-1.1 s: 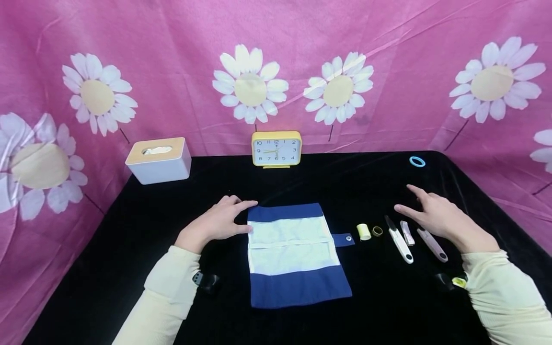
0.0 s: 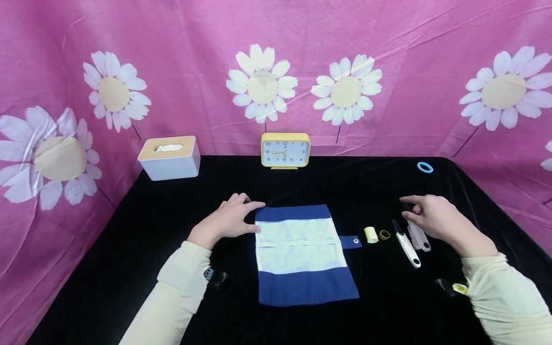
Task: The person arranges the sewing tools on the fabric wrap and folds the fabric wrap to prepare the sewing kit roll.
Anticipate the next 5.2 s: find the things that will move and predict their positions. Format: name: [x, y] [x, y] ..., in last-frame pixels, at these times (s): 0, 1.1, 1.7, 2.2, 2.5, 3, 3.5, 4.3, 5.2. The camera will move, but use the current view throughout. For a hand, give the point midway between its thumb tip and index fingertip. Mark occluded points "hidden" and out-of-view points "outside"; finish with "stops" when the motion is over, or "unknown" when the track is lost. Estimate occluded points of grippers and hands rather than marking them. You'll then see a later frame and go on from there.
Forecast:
pale pink thread snips with black blades: [417, 231] [343, 213] [333, 217] [333, 218] [333, 218] [332, 218] [332, 219] [331, 226] [331, 231]
right hand: [411, 208] [344, 193] [337, 197] [336, 200] [336, 201] [336, 200] [336, 201] [332, 209] [331, 214]

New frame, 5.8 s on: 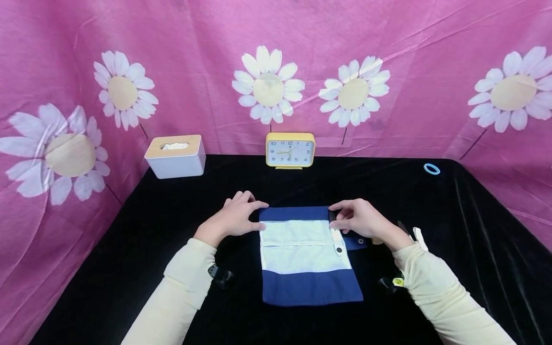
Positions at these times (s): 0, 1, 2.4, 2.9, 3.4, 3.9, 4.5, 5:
pale pink thread snips with black blades: [336, 235] [339, 246] [340, 251] stops
right hand: [338, 219] [340, 230] [343, 236] [344, 237] [343, 237] [359, 217] [411, 219] [427, 222]

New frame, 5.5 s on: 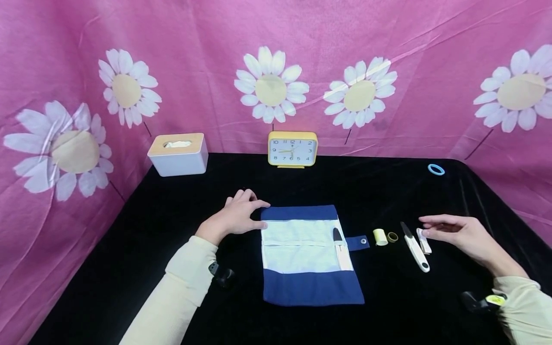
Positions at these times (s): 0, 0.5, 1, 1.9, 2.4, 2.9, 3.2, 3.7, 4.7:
small pale pink rectangular sewing tool: [423, 241] [424, 241] [424, 242] [424, 242] [425, 232] [394, 226] [365, 227] [336, 223] [323, 227]
left hand: [273, 217] [273, 217] [273, 217] [273, 217] [273, 217] [278, 217] [298, 228] [320, 247] [323, 253]
right hand: [434, 229] [432, 235] [431, 237] [431, 235] [433, 227] [401, 219] [371, 220] [344, 216] [330, 221]

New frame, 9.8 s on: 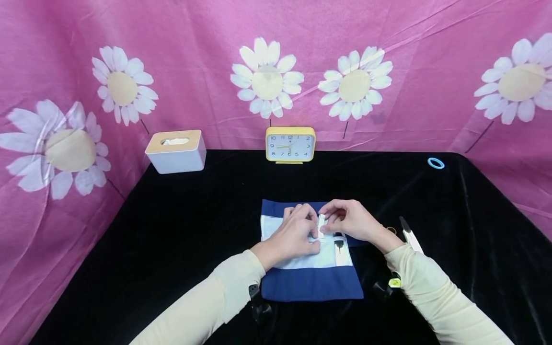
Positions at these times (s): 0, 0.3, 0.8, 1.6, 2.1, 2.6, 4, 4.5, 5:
small pale pink rectangular sewing tool: [322, 226] [321, 226] [321, 226] [320, 227] [320, 231] [319, 236] stops
left hand: [322, 246] [321, 245] [322, 244] [321, 241] [320, 242] [318, 244] [312, 244] stops
right hand: [328, 224] [327, 224] [327, 224] [326, 226] [325, 224] [323, 230] [373, 200] [405, 209] [410, 218]

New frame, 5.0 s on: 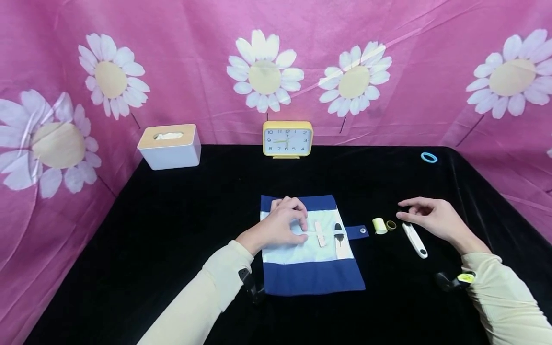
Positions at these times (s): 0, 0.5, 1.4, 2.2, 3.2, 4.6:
white thread snips with black blades: [412, 237] [412, 237] [409, 235] [390, 215] [309, 206] [307, 215]
right hand: [407, 211] [405, 216] [404, 215] [392, 194] [317, 184] [312, 197]

